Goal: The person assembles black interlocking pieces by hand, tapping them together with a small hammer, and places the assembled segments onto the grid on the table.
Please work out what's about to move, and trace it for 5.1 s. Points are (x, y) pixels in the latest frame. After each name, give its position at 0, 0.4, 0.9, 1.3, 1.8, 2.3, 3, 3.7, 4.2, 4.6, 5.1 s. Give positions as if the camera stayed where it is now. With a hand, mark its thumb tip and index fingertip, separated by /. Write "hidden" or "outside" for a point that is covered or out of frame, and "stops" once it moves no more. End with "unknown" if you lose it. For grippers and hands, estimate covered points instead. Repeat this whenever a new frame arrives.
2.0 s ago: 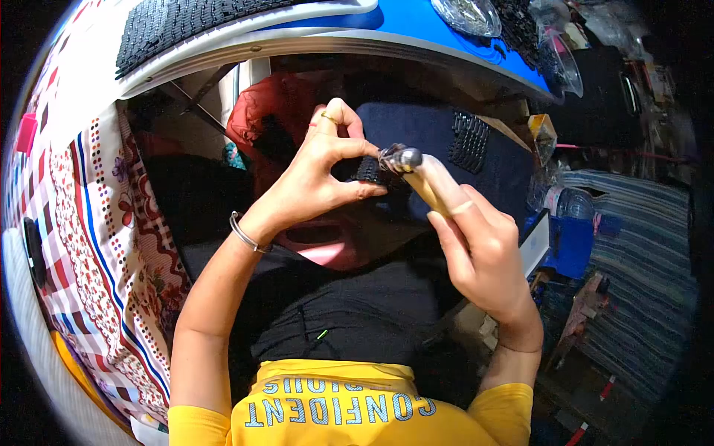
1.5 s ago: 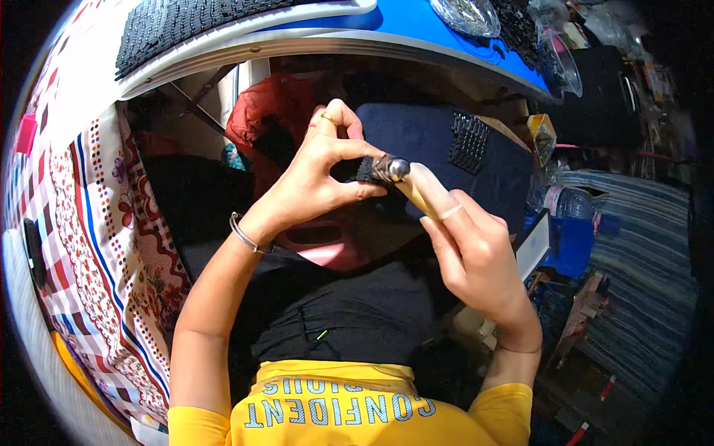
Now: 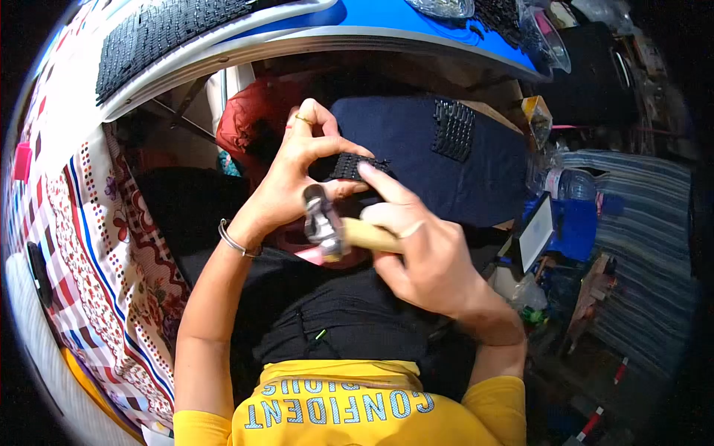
small ball-peen hammer with wooden handle: (364, 234) (369, 234) (425, 199) (471, 185) (467, 187) (488, 184) (512, 184) hidden hidden hidden (512, 182)
black interlocking link segment: (360, 168) (361, 169) (360, 169) (293, 128) (268, 141) hidden hidden hidden hidden hidden hidden
black interlocking link segment: (453, 129) (453, 129) (453, 129) (453, 129) (453, 129) (453, 129) (453, 129) (457, 131) (451, 131) (453, 137) (449, 145)
left hand: (359, 191)/(365, 162) (358, 192)/(366, 161) (362, 191)/(369, 160) (305, 145)/(310, 121) (256, 123)/(255, 122) (247, 125)/(245, 127) (444, 154)/(455, 115) (447, 149)/(467, 113) (444, 150)/(454, 110) (449, 152)/(460, 115) (444, 158)/(455, 132)
right hand: (380, 242)/(372, 205) (373, 243)/(377, 220) (426, 225)/(423, 185) (456, 205)/(463, 171) (455, 205)/(457, 176) (472, 201)/(474, 173) (497, 193)/(491, 165) unknown

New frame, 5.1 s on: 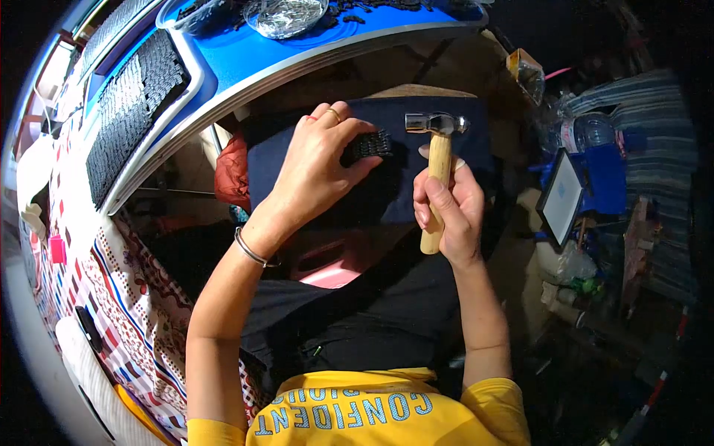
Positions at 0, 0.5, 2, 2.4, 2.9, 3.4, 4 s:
small ball-peen hammer with wooden handle: (440, 162) (358, 163) (366, 176) stops
black interlocking link segment: (367, 146) (285, 190) stops
left hand: (368, 161)/(368, 131) (292, 210)/(284, 175) (281, 215)/(271, 179) (280, 211)/(272, 181) (279, 213)/(269, 182) (277, 211)/(266, 181) (287, 209)/(280, 171)
right hand: (427, 180)/(419, 150) (365, 194)/(354, 154) (305, 210)/(299, 153) (300, 209)/(291, 156) (299, 205)/(288, 168) (300, 203)/(286, 171) (303, 201)/(285, 170)

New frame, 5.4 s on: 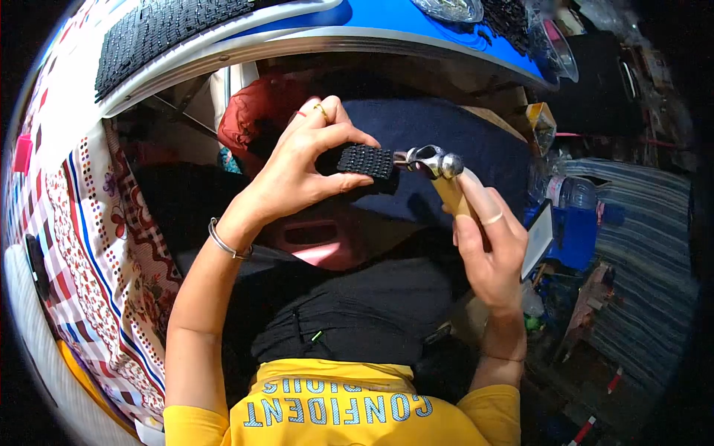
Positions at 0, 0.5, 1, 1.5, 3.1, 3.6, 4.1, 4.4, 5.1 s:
small ball-peen hammer with wooden handle: (450, 193) (450, 173) (449, 181) (444, 193) (429, 176) (427, 176) (425, 184) stops
right hand: (456, 217)/(455, 174) (449, 207)/(442, 165) (450, 214)/(445, 177) (448, 224)/(439, 180) (440, 205)/(433, 161) (442, 204)/(436, 163) (442, 213)/(434, 177) (447, 220)/(444, 178) (443, 219)/(436, 174)

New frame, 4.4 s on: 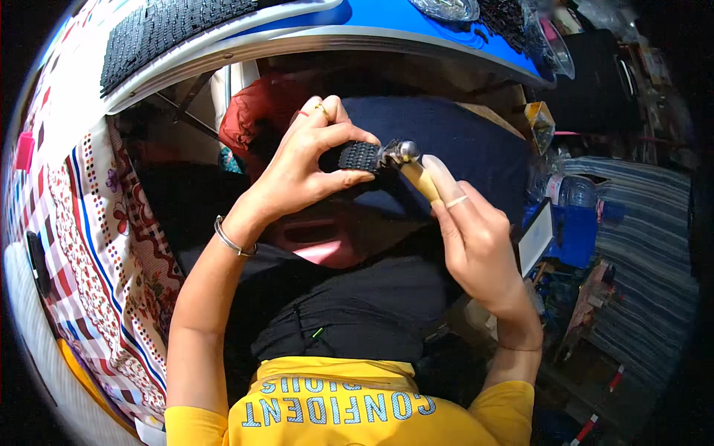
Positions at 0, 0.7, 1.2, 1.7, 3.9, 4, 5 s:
right hand: (446, 213)/(441, 171) (441, 212)/(434, 167) (445, 200)/(437, 156) (441, 198)/(434, 155) (433, 215)/(421, 169) (431, 215)/(420, 170) (429, 214)/(415, 171)

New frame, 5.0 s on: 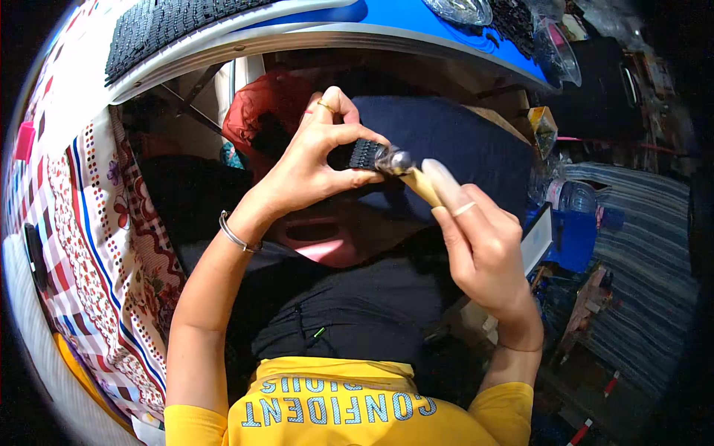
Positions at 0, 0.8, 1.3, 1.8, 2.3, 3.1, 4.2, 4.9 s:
small ball-peen hammer with wooden handle: (423, 188) (430, 168) (424, 167) (422, 176) (418, 180) (421, 189) (416, 191) (416, 176)
right hand: (437, 216)/(426, 173) (444, 202)/(436, 158) (448, 197)/(442, 151) (442, 208)/(435, 163) (440, 214)/(433, 169) (436, 220)/(426, 170) (438, 220)/(430, 170) (431, 209)/(421, 161)

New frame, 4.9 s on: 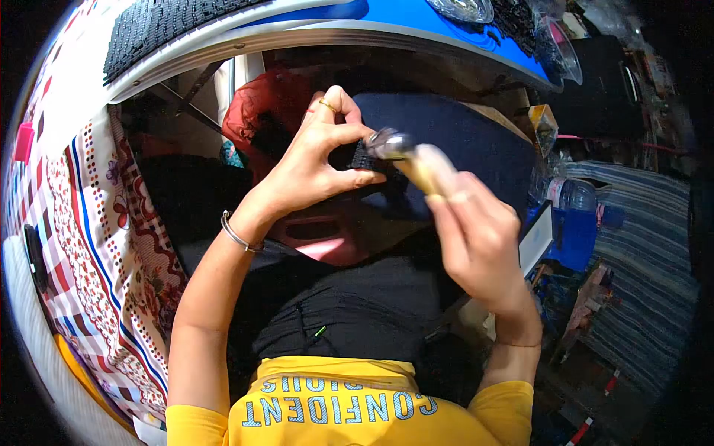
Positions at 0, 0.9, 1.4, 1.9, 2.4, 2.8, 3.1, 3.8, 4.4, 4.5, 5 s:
small ball-peen hammer with wooden handle: (417, 174) (425, 175) (427, 173) (423, 169) (424, 174) (411, 182) (427, 178) (368, 232) (438, 202) (447, 207) (461, 212)
left hand: (377, 180)/(388, 148) (376, 180)/(386, 150) (375, 181)/(378, 150) (376, 181)/(371, 147) (377, 182)/(385, 150) stops
right hand: (432, 207)/(423, 159) (435, 209)/(424, 161) (435, 206)/(422, 158) (435, 201)/(423, 151) (437, 207)/(425, 161) (434, 213)/(422, 165) (436, 214)/(434, 170) (368, 235)/(383, 218) (436, 228)/(446, 187) (441, 228)/(450, 188) (451, 231)/(460, 195)

